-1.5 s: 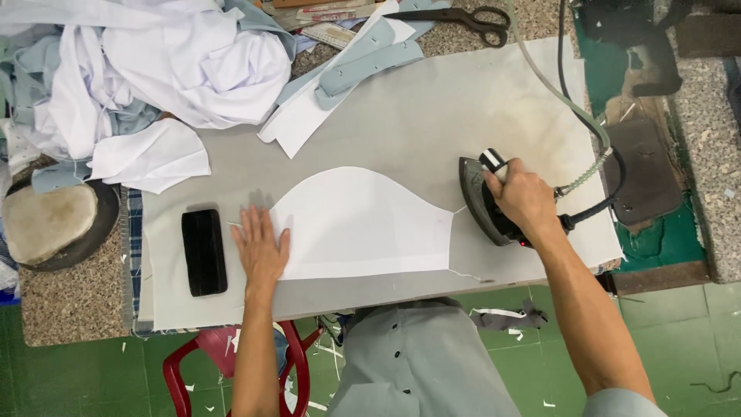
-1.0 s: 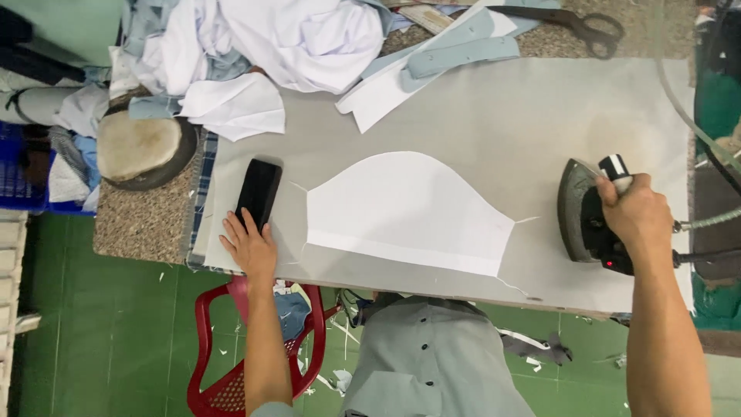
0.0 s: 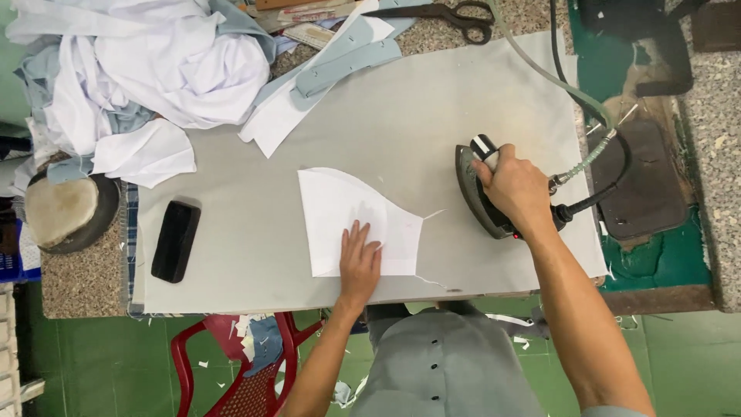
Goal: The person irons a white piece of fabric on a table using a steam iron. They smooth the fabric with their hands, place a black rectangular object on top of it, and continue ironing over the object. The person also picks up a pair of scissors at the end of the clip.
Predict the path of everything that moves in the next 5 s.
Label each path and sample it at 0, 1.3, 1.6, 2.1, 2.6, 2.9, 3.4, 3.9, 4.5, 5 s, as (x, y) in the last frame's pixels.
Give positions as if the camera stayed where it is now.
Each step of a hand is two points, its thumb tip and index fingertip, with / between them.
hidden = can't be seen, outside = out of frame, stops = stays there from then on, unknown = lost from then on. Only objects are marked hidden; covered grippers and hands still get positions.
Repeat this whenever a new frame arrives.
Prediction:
steam iron: (498, 195) (498, 195) (498, 194) (497, 194) (496, 193) (484, 217) (396, 271) (348, 264) (332, 268) (336, 267)
black rectangular block: (175, 241) (175, 241) (175, 241) (175, 241) (175, 241) (175, 241) (175, 241) (175, 241) (177, 236) (203, 256)
left hand: (378, 247)/(379, 246) (423, 287)/(397, 246) (424, 288)/(399, 248) (423, 287)/(399, 249) (422, 286)/(398, 248) (399, 301)/(364, 272) (372, 292)/(346, 267) (324, 292)/(302, 271) (194, 254)/(158, 248) (219, 271)/(187, 270)
right hand: (476, 165)/(503, 167) (472, 167)/(499, 164) (472, 167)/(498, 165) (471, 166)/(499, 166) (472, 168)/(498, 159) (454, 203)/(477, 181) (382, 291)/(378, 257) (330, 279)/(341, 256) (312, 281)/(325, 260) (314, 281)/(326, 262)

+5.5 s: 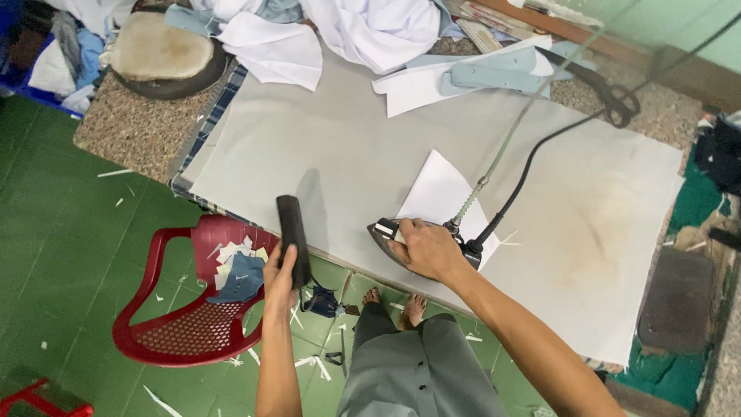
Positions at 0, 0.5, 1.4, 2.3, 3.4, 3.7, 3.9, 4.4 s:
steam iron: (420, 246) (421, 247) (411, 205) (424, 173) (436, 139) (438, 133) (438, 131) (455, 182)
black rectangular block: (293, 239) (329, 312) (385, 257) (396, 225) (399, 214) stops
left hand: (297, 245)/(290, 236) (307, 316)/(341, 299) (392, 277)/(380, 251) (403, 244)/(392, 220) (407, 233)/(395, 208) stops
right hand: (392, 246)/(406, 235) (390, 247)/(406, 234) (383, 211)/(400, 202) (397, 173)/(413, 165) (407, 136)/(423, 131) (410, 129)/(425, 124) (410, 125)/(425, 122) (432, 162)/(451, 167)

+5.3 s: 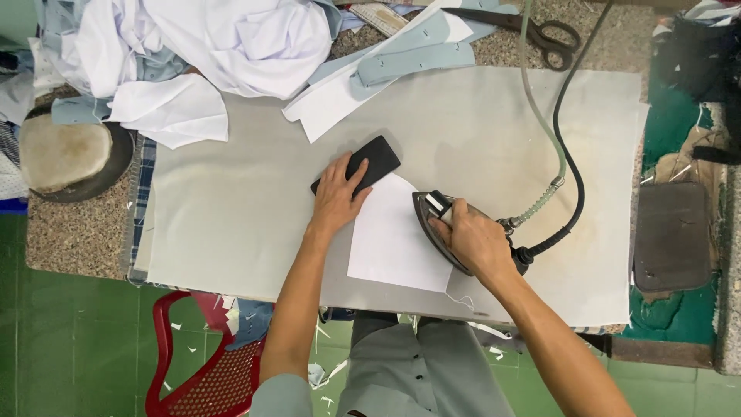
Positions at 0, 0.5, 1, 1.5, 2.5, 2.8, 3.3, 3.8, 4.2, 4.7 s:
steam iron: (462, 234) (460, 236) (444, 218) (465, 247) (464, 248) (463, 247) (465, 250) (470, 250) (536, 265) (560, 273)
black rectangular block: (361, 169) (234, 247) (239, 204) (246, 188) (246, 188) (246, 188) (246, 188) (247, 180) (333, 222) (456, 260)
left hand: (370, 187)/(369, 160) (251, 254)/(227, 241) (261, 210)/(238, 192) (365, 203)/(366, 170) (367, 201)/(367, 169) (366, 201)/(366, 170) (367, 200)/(366, 170) (264, 194)/(225, 175) (341, 243)/(313, 218) (456, 276)/(444, 250)
right hand: (435, 223)/(458, 221) (432, 225)/(456, 220) (424, 203)/(442, 197) (452, 224)/(473, 226) (450, 223)/(474, 229) (451, 221)/(474, 229) (452, 223)/(474, 228) (457, 232)/(476, 231) (524, 247)/(549, 246) (553, 244)/(580, 249)

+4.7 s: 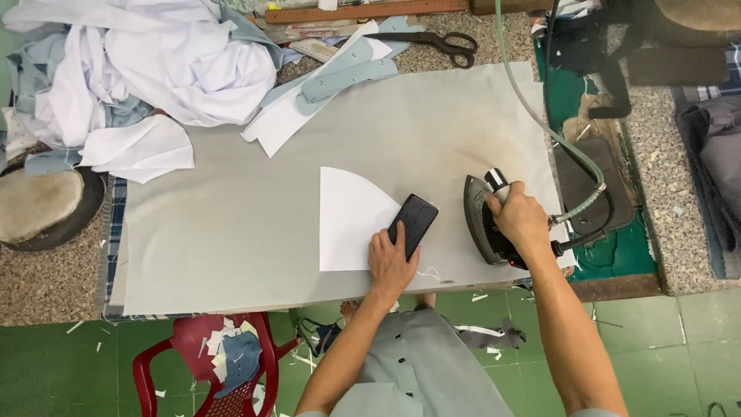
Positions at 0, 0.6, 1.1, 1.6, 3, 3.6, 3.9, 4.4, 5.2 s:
steam iron: (501, 222) (503, 220) (503, 219) (494, 227) (394, 244) (416, 231) (417, 233) (416, 254) (428, 238)
black rectangular block: (410, 227) (416, 207) (377, 269) (227, 258) (321, 224) (334, 201) stops
left hand: (417, 246)/(401, 225) (431, 231)/(406, 207) (380, 293)/(368, 266) (293, 269)/(274, 256) (340, 244)/(332, 212) (351, 225)/(338, 196) stops
right hand: (489, 198)/(513, 199) (489, 196)/(513, 196) (490, 197)/(512, 193) (480, 211)/(499, 198) (378, 217)/(404, 218) (407, 204)/(426, 220) (408, 203)/(427, 218) (408, 224)/(427, 238) (418, 209)/(439, 223)

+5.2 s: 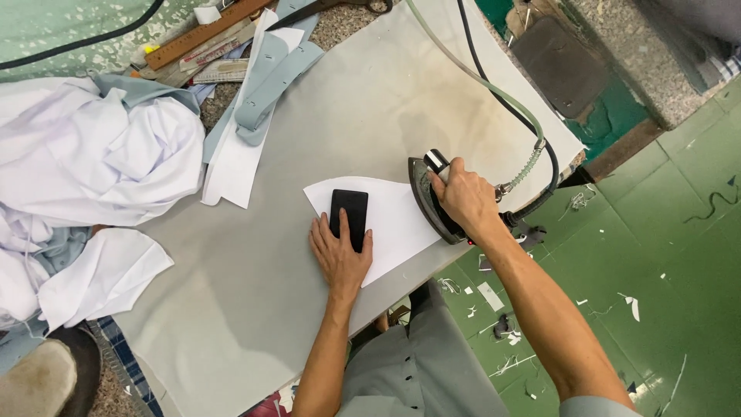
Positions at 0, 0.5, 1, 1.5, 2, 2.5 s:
steam iron: (450, 199) (491, 149) (498, 92) stops
black rectangular block: (347, 220) (392, 208) (426, 178) (420, 172) (426, 184) (307, 284)
large dark scissors: (336, 3) (336, 3) (336, 3) outside (408, 75) (495, 219)
left hand: (369, 232)/(342, 210) (405, 225)/(383, 202) (443, 195)/(420, 176) (441, 192)/(421, 173) (441, 197)/(423, 176) (325, 292)/(303, 276)
right hand: (429, 178)/(454, 180) (468, 126)/(492, 121) (428, 30)/(428, 10) (364, 3)/outside (425, 123)/(425, 107) (512, 246)/(524, 251)

